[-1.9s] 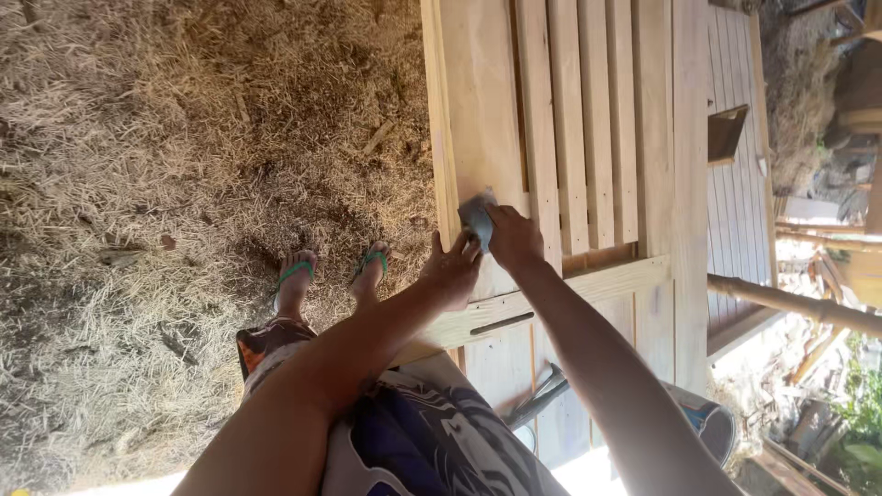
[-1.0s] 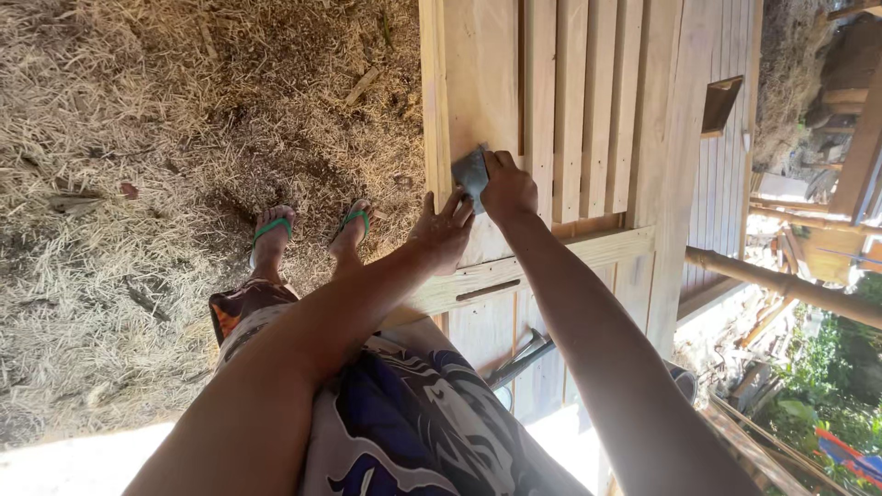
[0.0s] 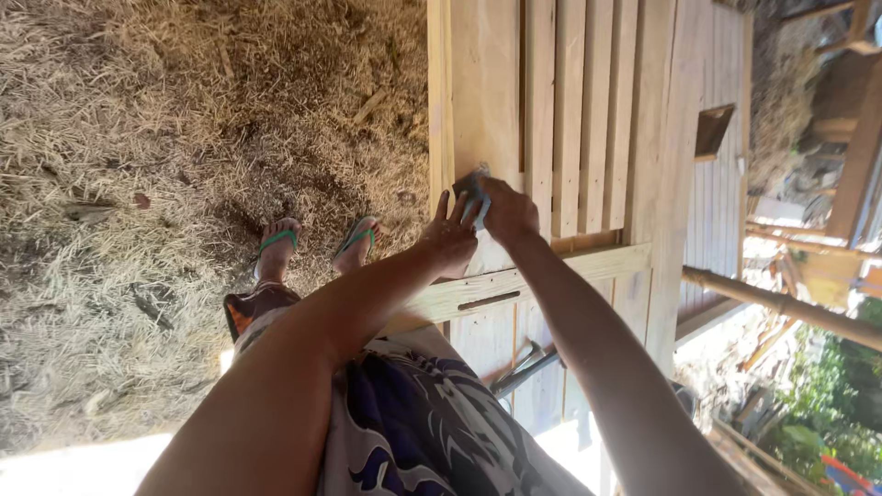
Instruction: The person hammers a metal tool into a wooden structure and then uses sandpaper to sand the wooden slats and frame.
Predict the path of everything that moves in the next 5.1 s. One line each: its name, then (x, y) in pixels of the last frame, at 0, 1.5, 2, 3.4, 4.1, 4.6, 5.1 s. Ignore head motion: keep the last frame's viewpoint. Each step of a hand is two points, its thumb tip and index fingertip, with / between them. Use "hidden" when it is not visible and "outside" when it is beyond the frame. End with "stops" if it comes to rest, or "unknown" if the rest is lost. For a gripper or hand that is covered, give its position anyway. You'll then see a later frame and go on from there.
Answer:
dark rectangular metal scraper blade: (466, 187) (466, 182) (465, 163) (476, 199) (499, 191) (500, 185) (497, 180)
gray-green metal scraper blade: (481, 205) (480, 192) (477, 160) hidden hidden hidden hidden
left hand: (458, 255)/(462, 232) (459, 260)/(478, 221) (462, 240)/(480, 195) (465, 259)/(484, 221) (483, 242)/(488, 203) (475, 272)/(484, 226) (485, 264)/(488, 216)
right hand: (495, 207)/(480, 183) (491, 194)/(476, 170) (492, 201)/(477, 179) (513, 178)/(500, 156) (522, 202)/(509, 178) (495, 215)/(481, 194) (496, 200)/(479, 177)

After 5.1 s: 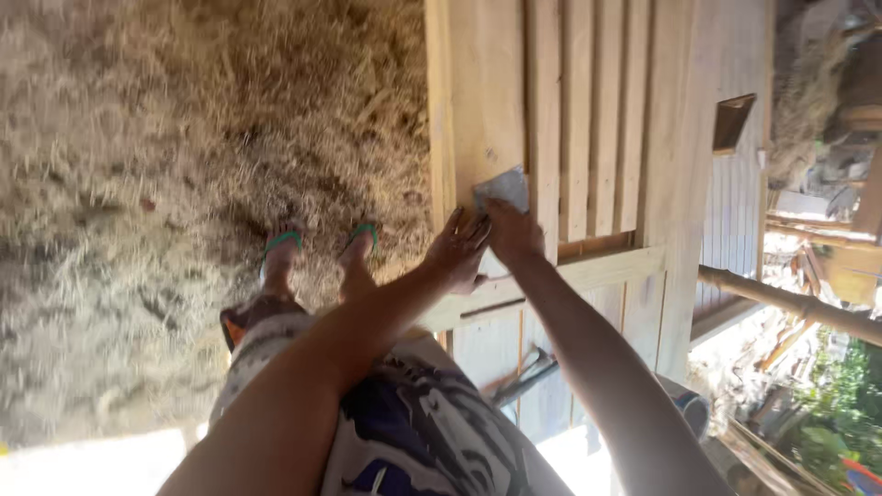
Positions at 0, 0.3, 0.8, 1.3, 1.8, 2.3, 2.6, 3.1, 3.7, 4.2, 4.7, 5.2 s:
dark rectangular metal scraper blade: (500, 192) (499, 204) (503, 194) (507, 184) (490, 203) (481, 177) (481, 178) (469, 180) (472, 185) (472, 172) (474, 188) (524, 177)
gray-green metal scraper blade: hidden hidden hidden hidden hidden hidden hidden hidden hidden hidden (493, 147) (578, 179)
left hand: (488, 279)/(492, 228) (484, 289)/(488, 239) (491, 278)/(496, 229) (491, 278)/(493, 230) (489, 272)/(490, 229) (488, 235)/(488, 189) (493, 246)/(487, 197) (488, 248)/(483, 199) (486, 249)/(486, 201) (485, 237)/(486, 191) (461, 195)/(451, 199) (502, 188)/(515, 175)
right hand: (500, 211)/(482, 188) (496, 222)/(480, 203) (497, 223)/(479, 199) (504, 203)/(492, 184) (510, 188)/(506, 158) (548, 204)/(538, 176) (490, 210)/(474, 182) (488, 185)/(463, 160) (496, 181)/(471, 156) (492, 176)/(477, 150) (509, 159)/(499, 128) (583, 187)/(587, 156)

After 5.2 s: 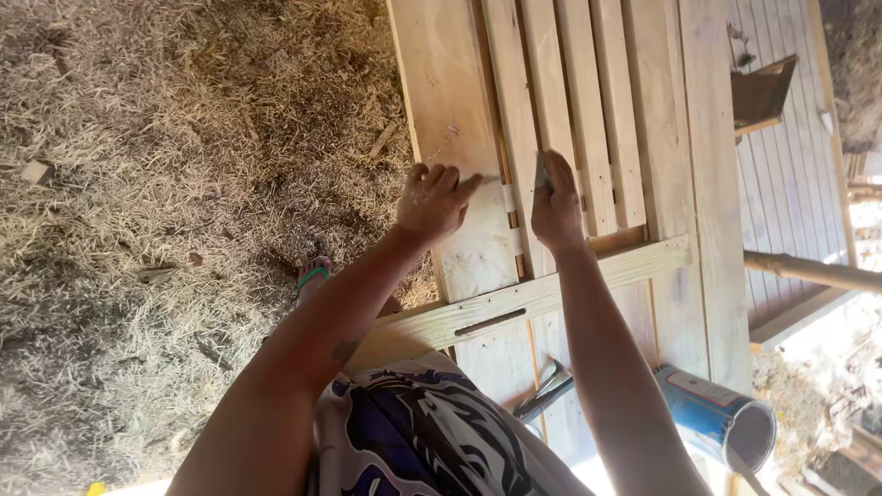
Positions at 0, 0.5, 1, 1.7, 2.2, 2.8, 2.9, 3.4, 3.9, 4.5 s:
dark rectangular metal scraper blade: (484, 180) (457, 158) (461, 155) (453, 171) (447, 171) (441, 164) (440, 173) (439, 165) (441, 158) (447, 152)
gray-green metal scraper blade: (542, 174) (514, 187) (487, 192) (452, 198) (453, 201) (452, 189) (455, 202) (456, 190) (457, 183) (463, 175)
left hand: (464, 195)/(475, 180) (466, 198)/(463, 170) (442, 185)/(447, 151) (432, 211)/(436, 178) (430, 224)/(429, 197) (420, 229)/(426, 191) (418, 230)/(426, 190) (418, 228)/(426, 189) (424, 222)/(427, 181) (429, 221)/(432, 183)
right hand: (548, 182)/(545, 150) (514, 197)/(507, 171) (470, 206)/(457, 182) (470, 206)/(453, 179) (474, 213)/(457, 189) (478, 186)/(464, 169) (476, 199)/(461, 181) (481, 199)/(464, 177) (478, 176)/(469, 155) (483, 171)/(473, 150)

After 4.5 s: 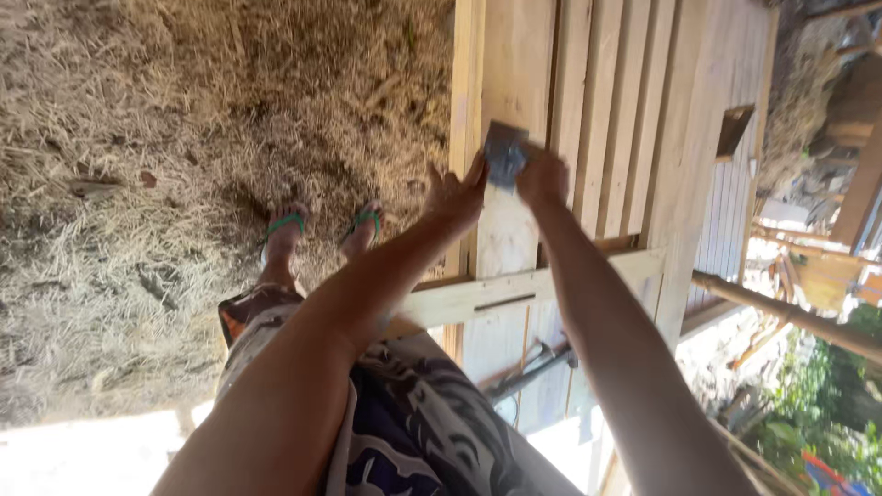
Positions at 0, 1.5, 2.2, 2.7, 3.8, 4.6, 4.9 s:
dark rectangular metal scraper blade: (506, 142) (497, 150) (495, 153) (496, 149) (496, 157) (499, 151) (495, 165)
gray-green metal scraper blade: (506, 167) (498, 175) (488, 178) (486, 174) (482, 179) (492, 174) (540, 210)
left hand: (472, 207)/(482, 169) (479, 213)/(484, 165) (460, 224)/(481, 182) (462, 217)/(484, 179) (454, 221)/(488, 182) (483, 181)/(478, 147) (478, 149)/(472, 117)
right hand: (528, 167)/(521, 144) (521, 170)/(517, 151) (511, 175)/(498, 151) (500, 187)/(482, 157) (492, 188)/(486, 154) (510, 171)/(505, 153) (542, 199)/(538, 173)

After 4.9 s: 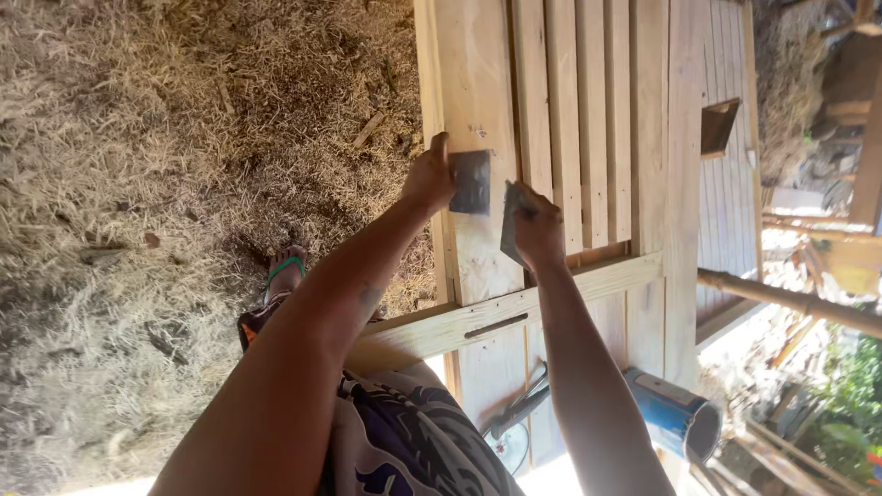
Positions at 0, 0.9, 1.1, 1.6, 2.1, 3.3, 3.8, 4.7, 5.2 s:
dark rectangular metal scraper blade: (470, 182) (472, 165) (466, 144) (469, 156) (388, 205) outside outside outside outside
gray-green metal scraper blade: (515, 222) (473, 190) (469, 169) (464, 183) (508, 199) outside outside outside outside
left hand: (450, 168)/(442, 138) (458, 181)/(453, 189) (456, 171)/(453, 181) (453, 166)/(449, 179) (369, 192)/(371, 172) outside/(477, 462) outside outside outside/(236, 472)
right hand: (516, 211)/(510, 186) (484, 193)/(468, 176) (484, 175)/(473, 156) (475, 194)/(459, 163) (541, 202)/(535, 152) outside/(526, 413) outside outside outside

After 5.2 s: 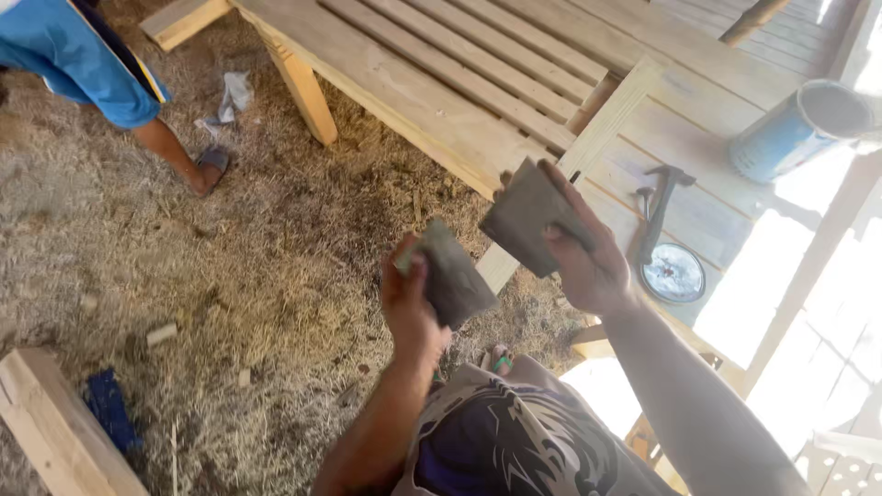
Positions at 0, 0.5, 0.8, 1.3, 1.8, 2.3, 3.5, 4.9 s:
dark rectangular metal scraper blade: (449, 276) (405, 274) (414, 270) (427, 298) (456, 299) (470, 306) (457, 289) (539, 144)
gray-green metal scraper blade: (536, 220) (428, 293) (416, 333) (486, 270) (557, 300) (541, 320) (512, 304) (547, 150)
left hand: (417, 271)/(412, 250) (384, 258)/(405, 219) (375, 252)/(416, 205) (420, 303)/(415, 231) (450, 288)/(449, 261) (457, 291)/(456, 275) (469, 301)/(465, 258) (545, 153)/(531, 129)
right hand: (559, 237)/(549, 211) (461, 329)/(436, 300) (427, 350)/(413, 322) (489, 257)/(480, 219) (593, 243)/(551, 226) (535, 238)/(527, 226) (532, 294)/(499, 232) (558, 167)/(543, 128)

